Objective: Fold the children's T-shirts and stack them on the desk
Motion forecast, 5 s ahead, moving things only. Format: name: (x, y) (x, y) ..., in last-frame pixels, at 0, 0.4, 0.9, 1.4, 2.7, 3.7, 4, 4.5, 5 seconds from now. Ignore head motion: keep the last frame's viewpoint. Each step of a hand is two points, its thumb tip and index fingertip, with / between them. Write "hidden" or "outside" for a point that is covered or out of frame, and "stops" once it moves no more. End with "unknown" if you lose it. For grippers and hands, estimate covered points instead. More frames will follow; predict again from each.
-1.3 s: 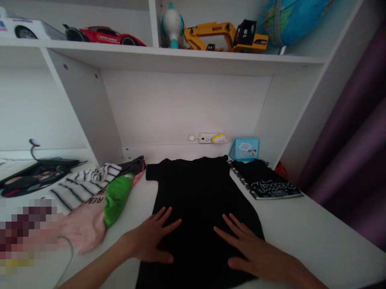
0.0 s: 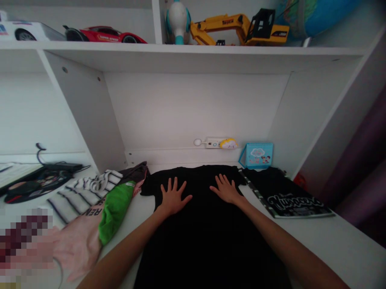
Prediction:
black T-shirt with colorful round print: (202, 221) (207, 230) (207, 243) (208, 250) (207, 228) stops
right hand: (212, 187)/(217, 177) (236, 184)/(236, 179) (252, 221)/(250, 220) (281, 261)/(262, 237) (236, 173)/(240, 175) (245, 172)/(244, 162) (231, 174)/(232, 168) (196, 181)/(199, 174) (170, 189)/(174, 178)

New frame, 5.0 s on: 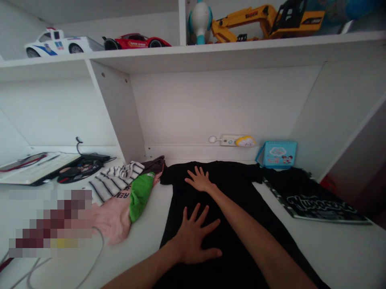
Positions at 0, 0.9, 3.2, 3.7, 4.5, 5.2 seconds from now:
black T-shirt with colorful round print: (223, 218) (220, 226) (238, 225) (235, 227) (238, 230) (229, 227)
right hand: (186, 180)/(189, 171) (231, 283)/(225, 240) unknown

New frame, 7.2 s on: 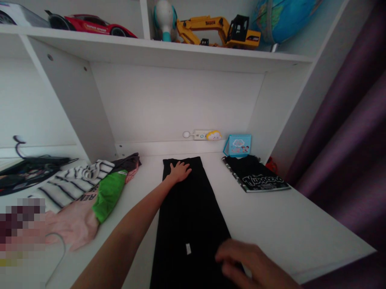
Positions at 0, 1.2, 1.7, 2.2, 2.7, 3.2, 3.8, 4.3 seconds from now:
black T-shirt with colorful round print: (188, 215) (187, 211) (189, 223) (192, 236) (189, 206) (190, 203) (190, 191) (188, 198)
left hand: (192, 169)/(190, 166) (197, 167)/(189, 157) outside/(181, 256) (154, 270)/(165, 253) (169, 179)/(168, 181) (168, 179)/(166, 177) (156, 188)/(161, 185) (190, 197)/(187, 197)

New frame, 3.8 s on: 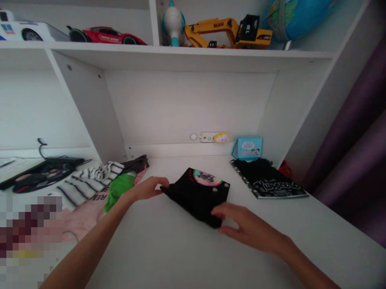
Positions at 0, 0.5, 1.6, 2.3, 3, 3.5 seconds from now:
black T-shirt with colorful round print: (198, 195) (196, 202) (190, 211) (193, 210) (207, 194) (207, 192)
left hand: (164, 191)/(169, 188) (198, 201)/(195, 201) (171, 178)/(171, 174) (171, 181)/(170, 176) (183, 181)/(179, 172) (193, 197)/(190, 187)
right hand: (222, 218)/(215, 211) (222, 204)/(217, 200) (219, 186)/(220, 186) (210, 184)/(212, 182) (222, 180)/(226, 180) (222, 187)/(227, 186)

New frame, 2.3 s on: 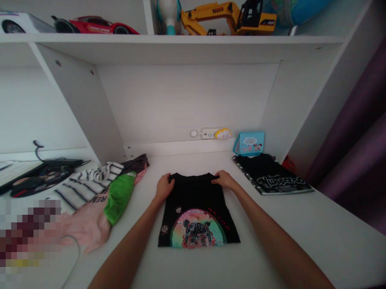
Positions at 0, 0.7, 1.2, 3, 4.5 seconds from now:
black T-shirt with colorful round print: (197, 210) (210, 192) (212, 191) hidden (282, 183)
white T-shirt with black stripes: (87, 185) (87, 185) (87, 185) (87, 185) (168, 167)
left hand: (172, 179)/(171, 175) (185, 180)/(180, 171) (195, 195)/(192, 185) (168, 177)/(169, 170) (154, 160)/(154, 159)
right hand: (212, 181)/(214, 179) (224, 177)/(229, 176) (225, 184)/(229, 183) unknown

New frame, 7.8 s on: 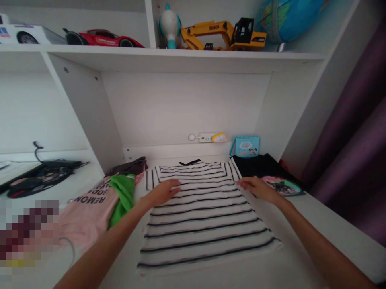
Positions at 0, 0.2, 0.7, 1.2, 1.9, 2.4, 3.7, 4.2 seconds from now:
white T-shirt with black stripes: (199, 209) (200, 210) (195, 209) (198, 206) (201, 211) (203, 217) (214, 217) (216, 214)
left hand: (179, 190)/(181, 185) (184, 182)/(180, 172) unknown
right hand: (243, 185)/(237, 186) (218, 173)/(215, 170) (201, 171)/(202, 165) (174, 172)/(174, 167) (241, 213)/(242, 197) (232, 255)/(228, 228) (204, 272)/(201, 274) (202, 274)/(199, 259)

